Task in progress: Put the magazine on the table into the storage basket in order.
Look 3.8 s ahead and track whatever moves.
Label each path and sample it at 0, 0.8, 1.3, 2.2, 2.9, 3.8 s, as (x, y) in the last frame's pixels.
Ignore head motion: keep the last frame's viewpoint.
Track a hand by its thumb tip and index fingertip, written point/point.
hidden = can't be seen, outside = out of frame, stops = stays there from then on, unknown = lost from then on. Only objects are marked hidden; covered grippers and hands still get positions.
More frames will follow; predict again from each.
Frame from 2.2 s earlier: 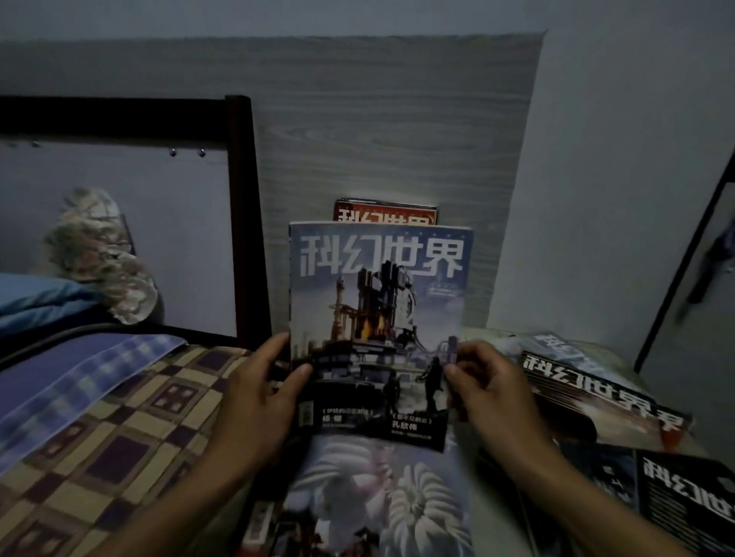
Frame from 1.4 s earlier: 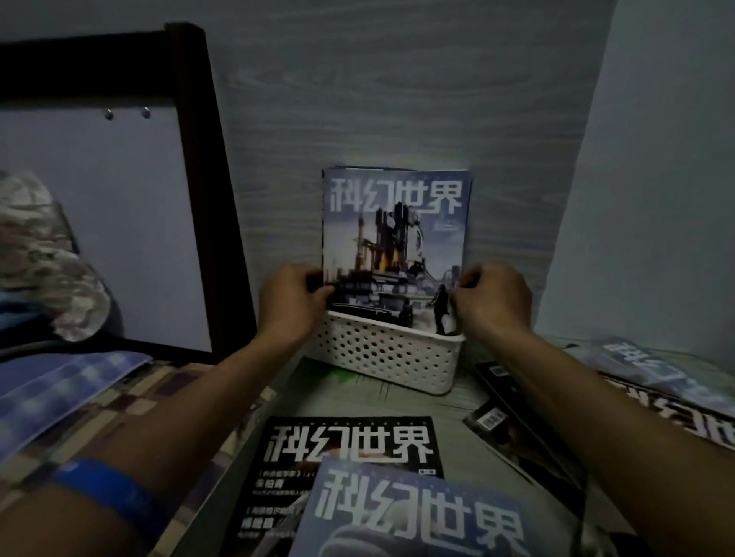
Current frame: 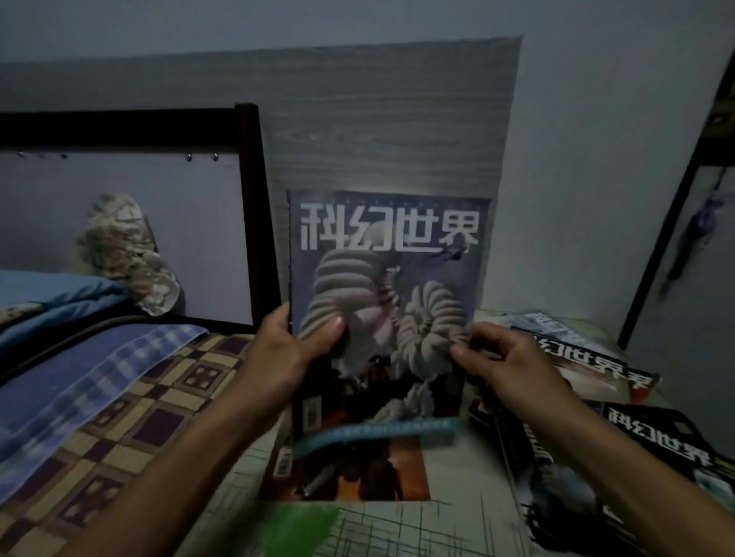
magazine with white spiral shells cover: (385, 319) (374, 211) (381, 251) (375, 252) (375, 252) hidden
magazine with yellow-eyed robot cover: (350, 473) (350, 473) (350, 473) (347, 411) (384, 313) (375, 211)
left hand: (348, 320)/(338, 300) (319, 242)/(321, 228) (336, 274)/(336, 275) (322, 376)/(309, 371) (330, 308)/(336, 289) (332, 232)/(331, 223)
right hand: (448, 349)/(441, 348) (419, 234)/(421, 230) (414, 280)/(420, 286) (405, 404)/(417, 403) (466, 285)/(458, 282) (419, 226)/(422, 223)

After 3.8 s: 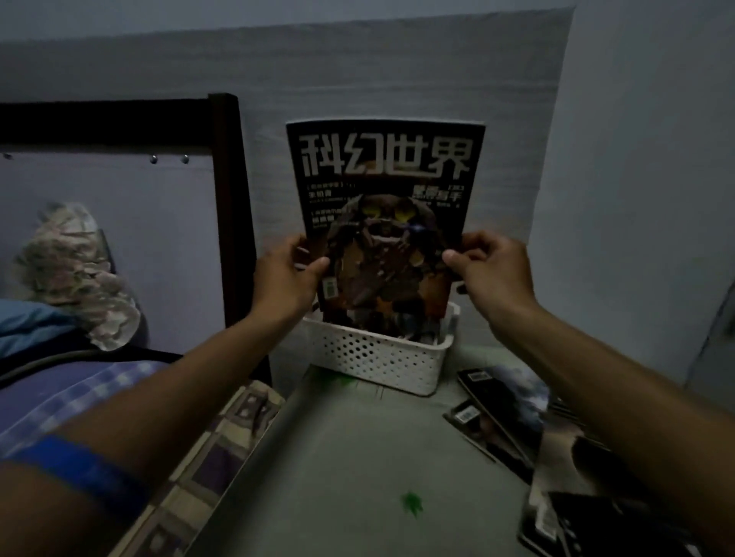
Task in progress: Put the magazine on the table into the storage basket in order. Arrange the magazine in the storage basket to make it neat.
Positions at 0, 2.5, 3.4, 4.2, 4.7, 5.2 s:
magazine with yellow-eyed robot cover: (385, 230) (525, 370) hidden hidden hidden hidden
magazine with grey-brown figures cover: hidden outside (408, 287) (388, 277) (388, 281) (404, 263)
dark blue magazine: (614, 528) (614, 528) (614, 528) hidden hidden outside
left hand: (325, 255)/(323, 243) outside (316, 354)/(315, 323) (330, 313)/(318, 314) (332, 309)/(325, 321) (463, 492)/(474, 486)
right hand: (443, 250)/(447, 246) outside (485, 310)/(481, 299) (430, 294)/(438, 302) (433, 293)/(445, 309) outside/(695, 513)

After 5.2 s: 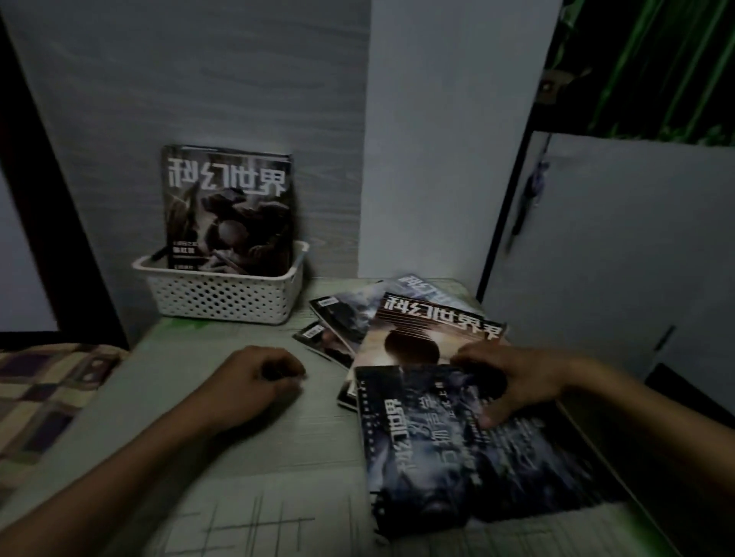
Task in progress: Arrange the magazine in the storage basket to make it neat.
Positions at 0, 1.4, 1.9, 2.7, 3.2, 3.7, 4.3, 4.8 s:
dark blue magazine: (477, 442) (199, 336) (211, 180) (234, 217) stops
sepia magazine with black sphere cover: (425, 339) (425, 339) (425, 339) (425, 339) (425, 339) (430, 377) (296, 225) (222, 191)
left hand: (298, 385)/(305, 378) (121, 367)/(122, 334) (147, 194)/(155, 184) (182, 262)/(184, 264) (227, 363)/(226, 339) (369, 376)/(357, 370) (217, 284)/(219, 254) (170, 173)/(169, 166)
right hand: (475, 421)/(452, 361) (301, 328)/(285, 316) (285, 190)/(285, 178) (263, 279)/(271, 286) (303, 373)/(298, 348) (464, 388)/(490, 404) (352, 256)/(360, 254) (275, 202)/(275, 195)

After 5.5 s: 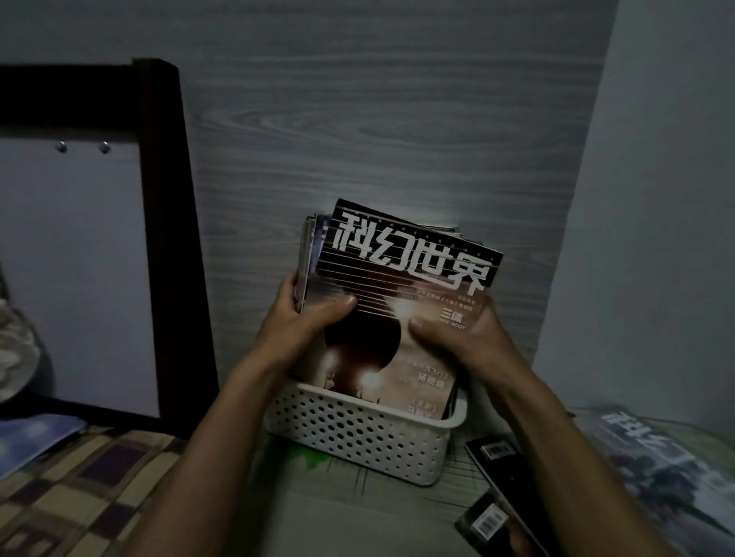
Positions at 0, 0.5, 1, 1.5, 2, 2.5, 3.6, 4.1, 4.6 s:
pale blue magazine with spaceship cover: (649, 482) (649, 482) (649, 482) (649, 482) (675, 534) outside hidden (506, 321) (377, 324)
left hand: (360, 303)/(323, 270) (352, 319)/(326, 276) (362, 314)/(331, 266) (349, 312)/(318, 267) outside/(462, 497) outside outside (302, 369)/(300, 317) (301, 348)/(299, 353)
right hand: (414, 323)/(436, 296) (396, 328)/(416, 294) (395, 319)/(433, 259) (392, 319)/(441, 268) outside/(609, 490) unknown

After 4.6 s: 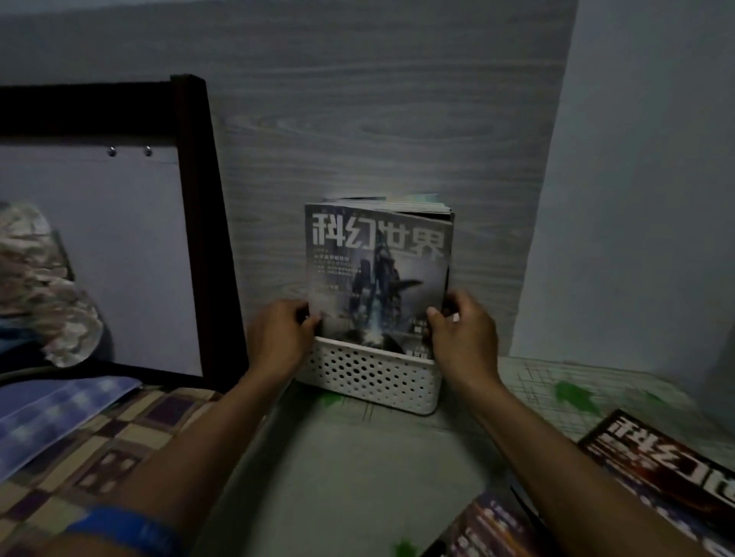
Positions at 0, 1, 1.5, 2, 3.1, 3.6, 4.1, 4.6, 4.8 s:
pale blue magazine with spaceship cover: (377, 287) (373, 221) (373, 221) (373, 221) hidden hidden hidden hidden hidden
purple magazine with dark spacecraft cover: (505, 531) outside (429, 399) (376, 381) (373, 286) (373, 286) (373, 286) hidden hidden
dark red magazine with round seal: (666, 471) (666, 471) (666, 471) (666, 471) (666, 471) outside (587, 459) (366, 231) (372, 269)
left hand: (318, 311)/(317, 316) (538, 550)/outside (311, 457)/(332, 438) (274, 419)/(273, 376) (361, 379)/(343, 347) (585, 544)/(546, 545) (461, 514)/(476, 497) (293, 270)/(297, 260) (313, 307)/(307, 302)
right hand: (430, 307)/(435, 298) outside (533, 470)/(526, 492) (470, 387)/(468, 399) (494, 393)/(509, 375) outside/(733, 540) (706, 481)/(689, 465) (436, 228)/(428, 239) (430, 269)/(432, 259)

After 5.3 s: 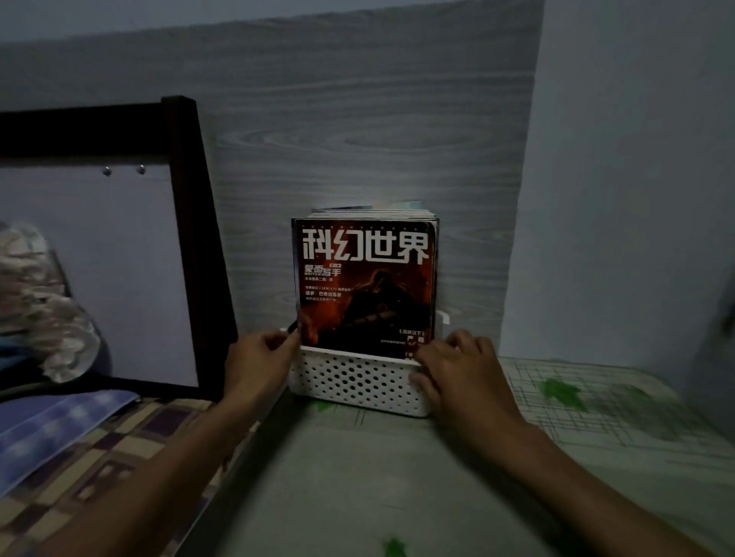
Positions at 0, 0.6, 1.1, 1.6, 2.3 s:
dark red magazine with round seal: (365, 293) (427, 308) (429, 289) (427, 290) (423, 291)
white perforated storage basket: (358, 382) (417, 393) (423, 376) stops
left hand: (298, 330)/(303, 334) (373, 377)/(366, 352) (385, 350)/(338, 297) (412, 311)/(393, 279) (401, 322)/(385, 280)
right hand: (409, 367)/(413, 361) (481, 396)/(485, 380) (457, 353)/(482, 329) (437, 313)/(452, 280) (438, 333)/(461, 279)

